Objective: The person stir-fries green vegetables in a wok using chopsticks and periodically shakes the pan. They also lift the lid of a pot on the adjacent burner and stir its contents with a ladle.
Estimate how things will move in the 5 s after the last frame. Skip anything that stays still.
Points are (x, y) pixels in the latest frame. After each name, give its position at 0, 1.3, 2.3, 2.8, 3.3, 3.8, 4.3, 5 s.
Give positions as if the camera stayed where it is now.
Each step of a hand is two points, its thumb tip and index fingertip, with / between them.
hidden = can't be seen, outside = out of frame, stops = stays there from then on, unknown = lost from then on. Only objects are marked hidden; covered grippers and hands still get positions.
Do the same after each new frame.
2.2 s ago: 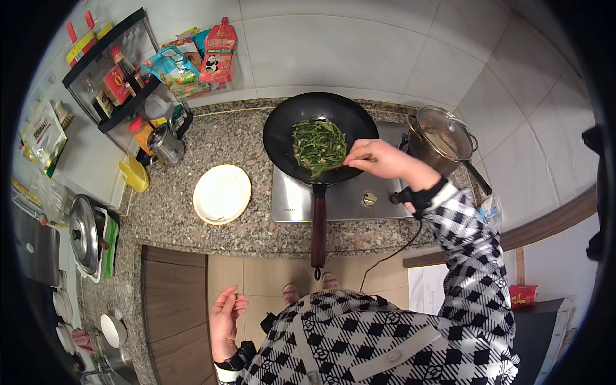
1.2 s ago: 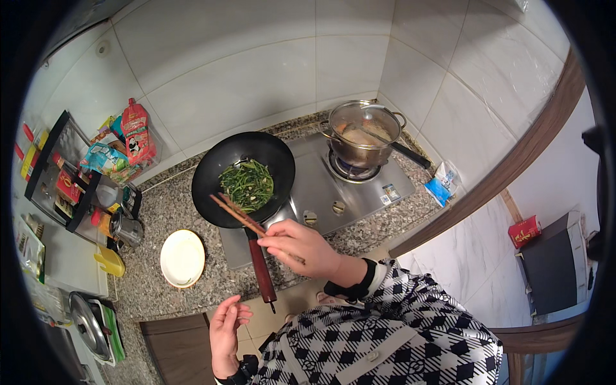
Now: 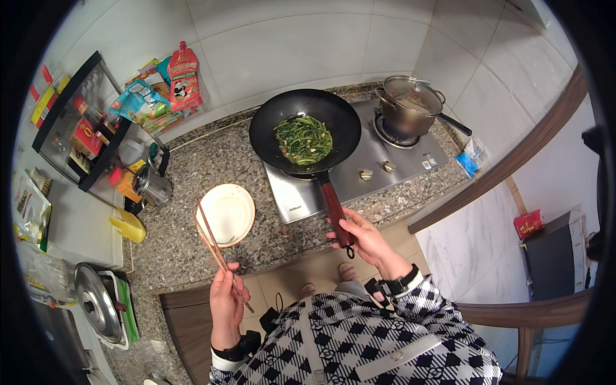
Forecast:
pair of wooden chopsticks: (220, 257) (214, 277) (221, 283) (256, 324) (280, 323) (289, 324) stops
metal stove knob: (366, 174) (366, 174) (366, 174) (381, 167) (375, 159) stops
left hand: (227, 271)/(235, 265) (225, 298)/(232, 293) (232, 306)/(237, 299) (276, 343)/(278, 335) (301, 341)/(303, 333) (309, 342)/(311, 333) stops
right hand: (344, 220)/(336, 211) (347, 220)/(348, 216) (354, 197)/(341, 212) (377, 166)/(374, 159) (373, 161)/(368, 155) stops

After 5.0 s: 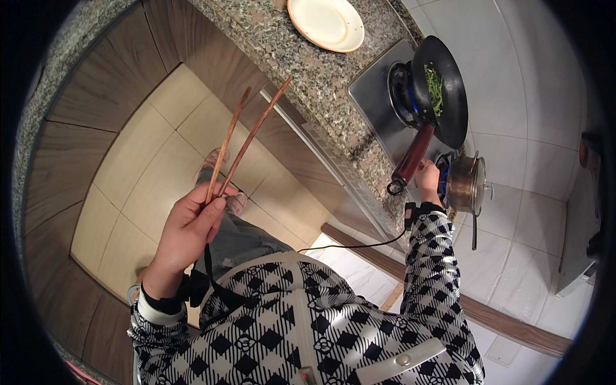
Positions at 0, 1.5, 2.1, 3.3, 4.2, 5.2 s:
pair of wooden chopsticks: (234, 151) (322, 97) (316, 34) (319, 35) (318, 30) (320, 20)
left hand: (224, 200)/(236, 195) (308, 132)/(312, 133) (121, 95)/(135, 97) (64, 91)/(73, 85) (77, 94)/(87, 88) (106, 70)/(116, 68)
right hand: (415, 166)/(417, 158) (286, 183)/(269, 188) (310, 66)/(298, 64) (314, 60)/(304, 56) (319, 55)/(305, 51) (313, 113)/(308, 110)

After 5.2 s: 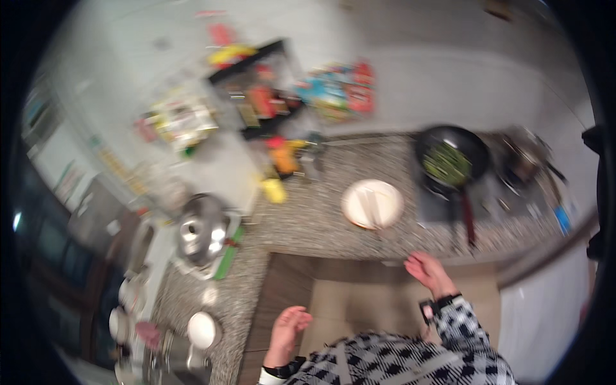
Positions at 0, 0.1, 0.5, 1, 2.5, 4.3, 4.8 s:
black wok with red-brown handle: (451, 160) (451, 160) (451, 160) (451, 161) (452, 152) (448, 147) (449, 143)
left hand: (298, 312)/(302, 309) (305, 306)/(310, 303) (356, 287)/(360, 285) (385, 305)/(387, 301) (359, 289)/(361, 286) (370, 277)/(373, 273) (382, 270)/(385, 267)
right hand: (416, 254)/(413, 254) (433, 263)/(429, 263) (482, 264)/(475, 270) (462, 223)/(461, 224) (481, 216)/(480, 215) (481, 206)/(481, 206) (475, 211)/(474, 207)

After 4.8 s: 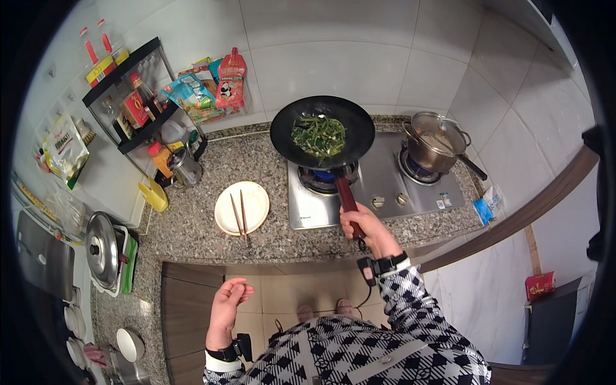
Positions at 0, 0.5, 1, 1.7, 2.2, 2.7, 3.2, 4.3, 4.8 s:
black wok with red-brown handle: (322, 134) (330, 154) stops
glass pot lid: (438, 132) (438, 132) (438, 132) (438, 132) (438, 132) (438, 132) (442, 133) (362, 95) (178, 232)
left hand: (241, 285)/(245, 281) (241, 295)/(245, 291) (247, 295)/(250, 290) (262, 282)/(267, 279) (259, 277)/(262, 274) (382, 269)/(381, 261) (445, 143)/(445, 135) (362, 63)/(357, 51) (159, 224)/(157, 220)
right hand: (344, 217)/(345, 212) (359, 240)/(358, 235) (342, 231)/(342, 230) (387, 246)/(382, 246) (446, 251)/(442, 251) (480, 212)/(478, 221) (485, 232)/(485, 229) (478, 228)/(477, 225) (470, 240)/(470, 240)

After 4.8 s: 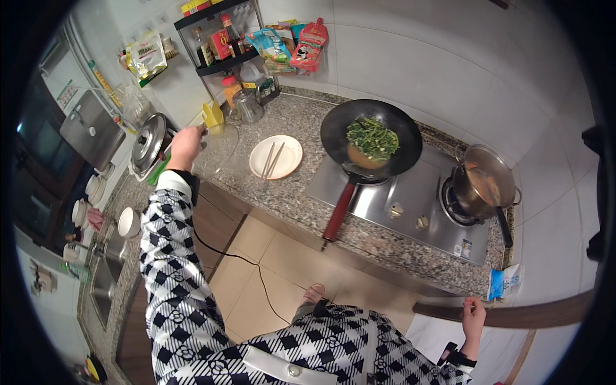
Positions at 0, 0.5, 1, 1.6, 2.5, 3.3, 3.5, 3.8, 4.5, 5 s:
glass pot lid: (212, 149) (225, 162) (221, 164) (229, 161) stops
metal ladle with black handle: (499, 210) (499, 210) (499, 210) (499, 210) (511, 216) (505, 200) (500, 199) (508, 203) (515, 208) (517, 206)
left hand: (201, 137)/(202, 134) (217, 154)/(219, 156) (216, 157)/(219, 146) (277, 260)/(276, 249) (336, 284)/(341, 277) (330, 286)/(335, 279) (331, 286)/(336, 279) (334, 287)/(338, 281) (342, 294)/(346, 288) (344, 297)/(348, 290)
right hand: (466, 303)/(466, 302) (454, 322)/(454, 323) (462, 308)/(472, 300) (493, 237)/(502, 223) (522, 237)/(522, 225) (514, 219)/(513, 213) (514, 214)/(509, 214) (523, 207)/(519, 203) (521, 222)/(520, 220) (523, 230)/(522, 227)

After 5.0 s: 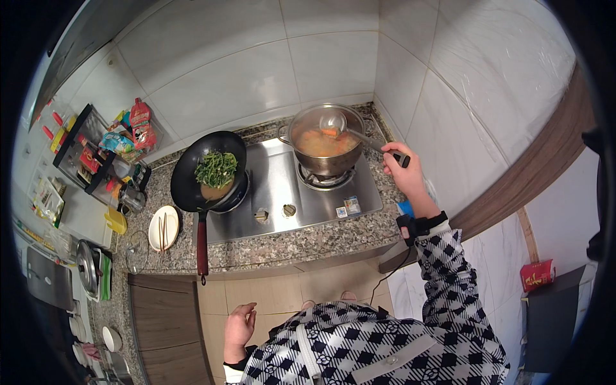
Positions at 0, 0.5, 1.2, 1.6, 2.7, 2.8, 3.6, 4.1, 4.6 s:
metal ladle with black handle: (362, 139) (361, 143) (351, 141) (364, 143) (365, 148) (365, 149) (361, 153) (338, 152) (346, 143)
right hand: (385, 155)/(383, 152) (385, 170)/(383, 163) (365, 150)/(364, 146) (391, 146)/(389, 143) (396, 180)/(394, 174) (395, 182)/(394, 176) (391, 194)/(389, 187) (361, 174)/(355, 167) (364, 160)/(360, 152)

